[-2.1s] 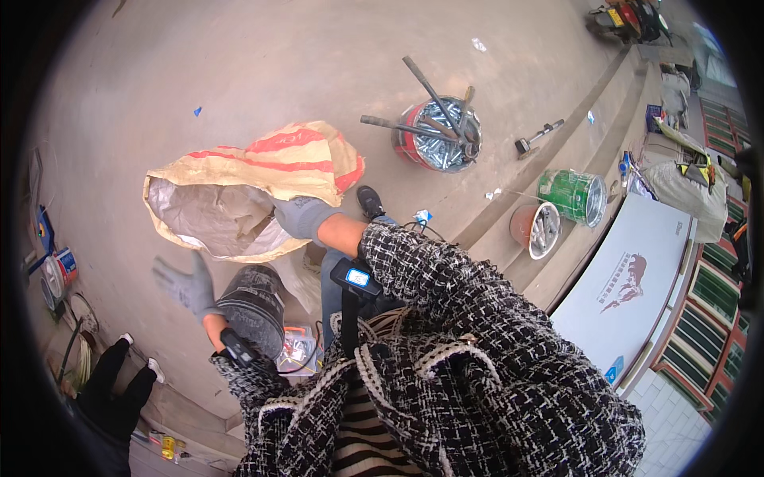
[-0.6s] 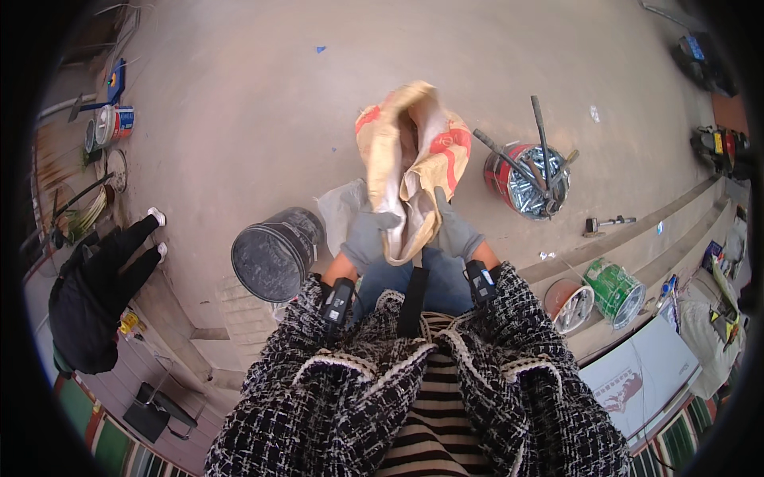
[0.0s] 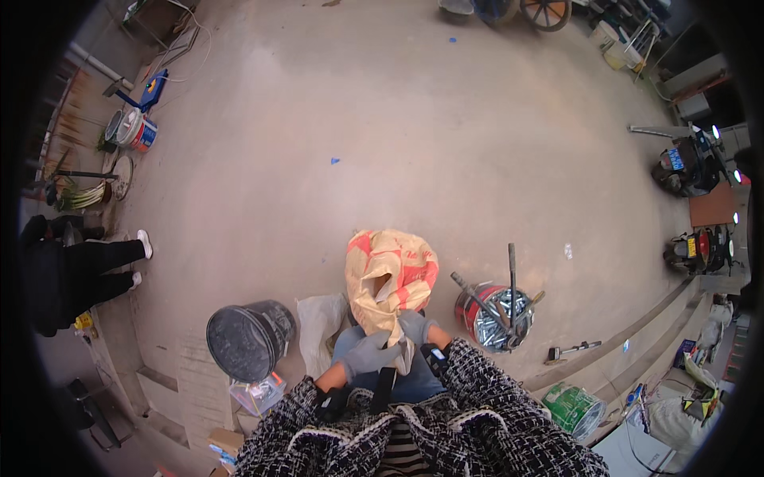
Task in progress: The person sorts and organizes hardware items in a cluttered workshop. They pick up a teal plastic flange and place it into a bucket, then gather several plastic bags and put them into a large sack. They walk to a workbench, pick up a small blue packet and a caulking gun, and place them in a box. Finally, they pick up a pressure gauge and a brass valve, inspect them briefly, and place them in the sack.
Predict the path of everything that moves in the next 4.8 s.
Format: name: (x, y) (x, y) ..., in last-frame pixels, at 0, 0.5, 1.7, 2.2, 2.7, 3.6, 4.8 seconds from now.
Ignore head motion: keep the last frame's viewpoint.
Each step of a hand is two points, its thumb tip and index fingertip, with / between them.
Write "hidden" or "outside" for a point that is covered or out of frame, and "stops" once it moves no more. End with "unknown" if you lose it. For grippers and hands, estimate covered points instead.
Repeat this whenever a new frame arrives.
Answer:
tan woven sack with red stripes: (389, 284) (374, 269) (502, 115) (617, 160) (672, 240) (696, 321) (726, 315)
left hand: (397, 346)/(398, 339) (330, 321)/(330, 325) (473, 133)/(481, 137) (599, 161)/(602, 169) (661, 243)/(660, 251) (690, 320)/(687, 327) (725, 313)/(723, 311)
right hand: (393, 331)/(389, 325) (369, 303)/(381, 307) (516, 102)/(512, 110) (631, 159)/(623, 166) (686, 253)/(681, 255) (703, 333)/(701, 333) (730, 315)/(727, 315)

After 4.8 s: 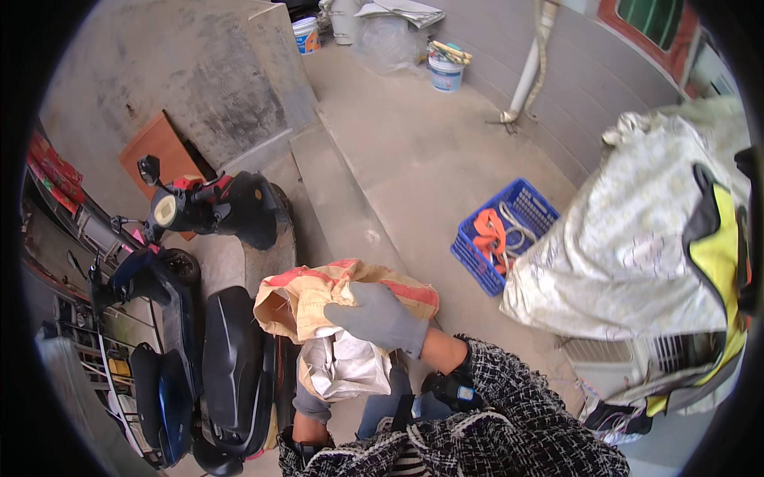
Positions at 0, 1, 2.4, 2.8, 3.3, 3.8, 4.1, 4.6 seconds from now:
tan woven sack with red stripes: (334, 312) (370, 46) outside outside outside (478, 11) (481, 9) hidden
left hand: (331, 350)/(329, 327) (375, 64)/(366, 70) outside outside outside outside (474, 11)/(479, 8) (504, 93)/(506, 100)
right hand: (324, 310)/(336, 308) (378, 35)/(380, 41) outside outside (489, 7)/(494, 7) (499, 88)/(505, 98) (443, 115)/(438, 122) (402, 110)/(400, 119)

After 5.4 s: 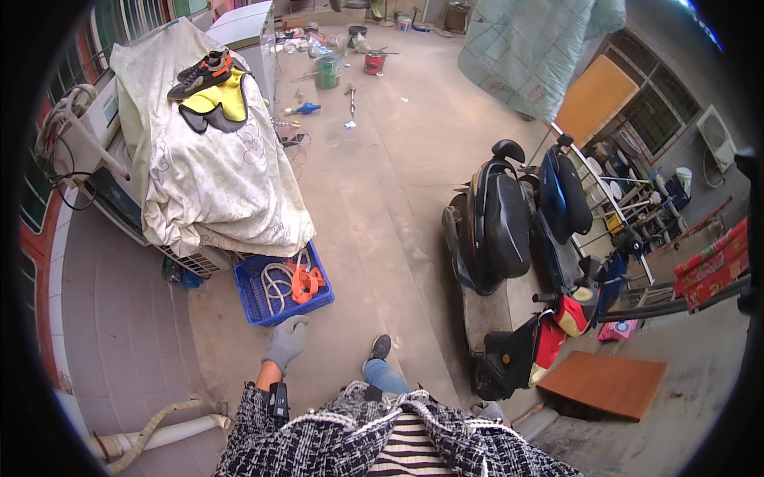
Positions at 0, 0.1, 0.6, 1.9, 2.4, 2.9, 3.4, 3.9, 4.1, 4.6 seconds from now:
left hand: (296, 329)/(300, 324) (306, 320)/(309, 316) (314, 249)/(316, 250) (369, 159)/(367, 166) (382, 142)/(380, 147) (392, 130)/(390, 134) (388, 115)/(386, 121) (379, 113)/(378, 117) (366, 116)/(363, 121) (318, 133)/(313, 141)
right hand: (469, 410)/(471, 410) (475, 406)/(475, 406) (479, 321)/(475, 322) (461, 208)/(457, 210) (464, 180)/(462, 182) (463, 157)/(461, 159) (456, 143)/(455, 145) (445, 121)/(444, 123) (435, 114)/(433, 116) (431, 104)/(431, 107)

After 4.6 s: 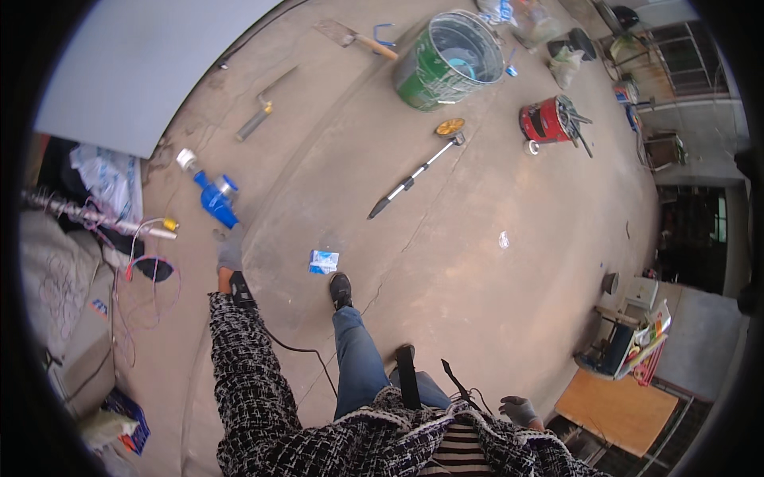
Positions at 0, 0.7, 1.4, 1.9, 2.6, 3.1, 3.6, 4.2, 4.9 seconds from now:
blue water meter: (214, 197) (271, 197) (514, 66) (461, 47) (429, 65) (443, 59) (443, 59) (443, 59) hidden
left hand: (236, 227)/(224, 227) (281, 233)/(280, 237) (499, 83)/(495, 86) (453, 59)/(449, 59) (420, 72)/(415, 78) (431, 63)/(423, 61) (510, 63)/(503, 65) (536, 49)/(530, 52) (541, 23)/(532, 26)
right hand: (502, 406)/(499, 402) (512, 382)/(508, 380) (554, 308)/(548, 308) (568, 279)/(562, 281) (579, 267)/(574, 271) (582, 238)/(576, 243) (592, 198)/(586, 199) (595, 165)/(590, 167) (595, 124)/(591, 125)

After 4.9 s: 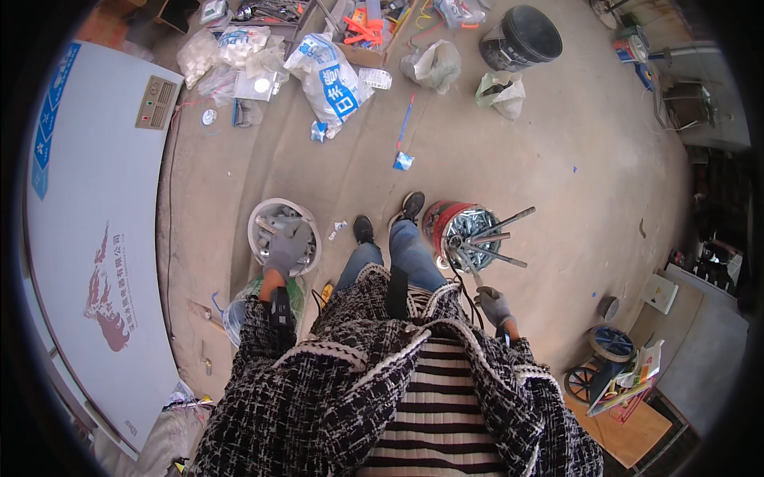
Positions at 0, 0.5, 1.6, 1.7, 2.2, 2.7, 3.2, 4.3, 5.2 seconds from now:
white bag with blue print: (327, 83) (327, 83) (331, 85) (330, 87) (331, 89) (333, 90) (334, 88) (382, 184) (355, 284)
left hand: (306, 228)/(304, 227) (336, 196)/(334, 198) (319, 64)/(294, 55) (322, 68)/(303, 58) (335, 95)/(338, 90) (340, 103)/(341, 96) (336, 100)/(335, 97) (408, 233)/(410, 225) (374, 325)/(367, 337)
right hand: (480, 293)/(475, 291) (507, 239)/(500, 236) (507, 212)/(500, 212) (503, 208)/(497, 208) (495, 183)/(488, 184) (491, 187)/(485, 187) (483, 200)/(478, 200) (425, 213)/(386, 172) (384, 310)/(378, 305)

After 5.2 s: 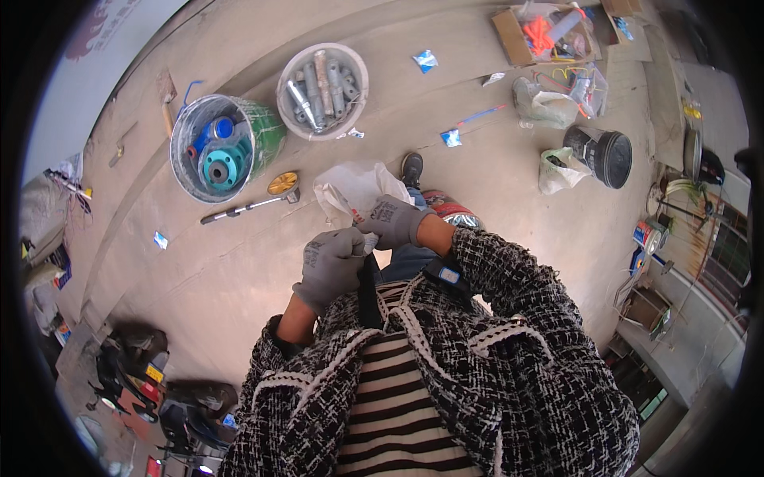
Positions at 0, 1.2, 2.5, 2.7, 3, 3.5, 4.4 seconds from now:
white bag with blue print: (358, 194) (357, 141) (367, 162) stops
small blue and white packet: (425, 61) (425, 61) (471, 62) (496, 57) (520, 50) (525, 54) (522, 62)
small blue and white packet: (451, 138) (451, 138) (511, 100) (529, 89) (545, 89) (557, 90) (557, 96)
left hand: (372, 247)/(354, 254) (384, 143)/(380, 138) (473, 71)/(472, 58) (501, 71)/(500, 52) (531, 71)/(524, 46) (536, 77)/(529, 46) (534, 83)/(527, 56)
right hand: (368, 245)/(363, 236) (468, 174)/(472, 165) (507, 109)/(496, 99) (529, 97)/(513, 87) (549, 97)/(525, 86) (562, 95)/(534, 84) (560, 101)/(535, 90)

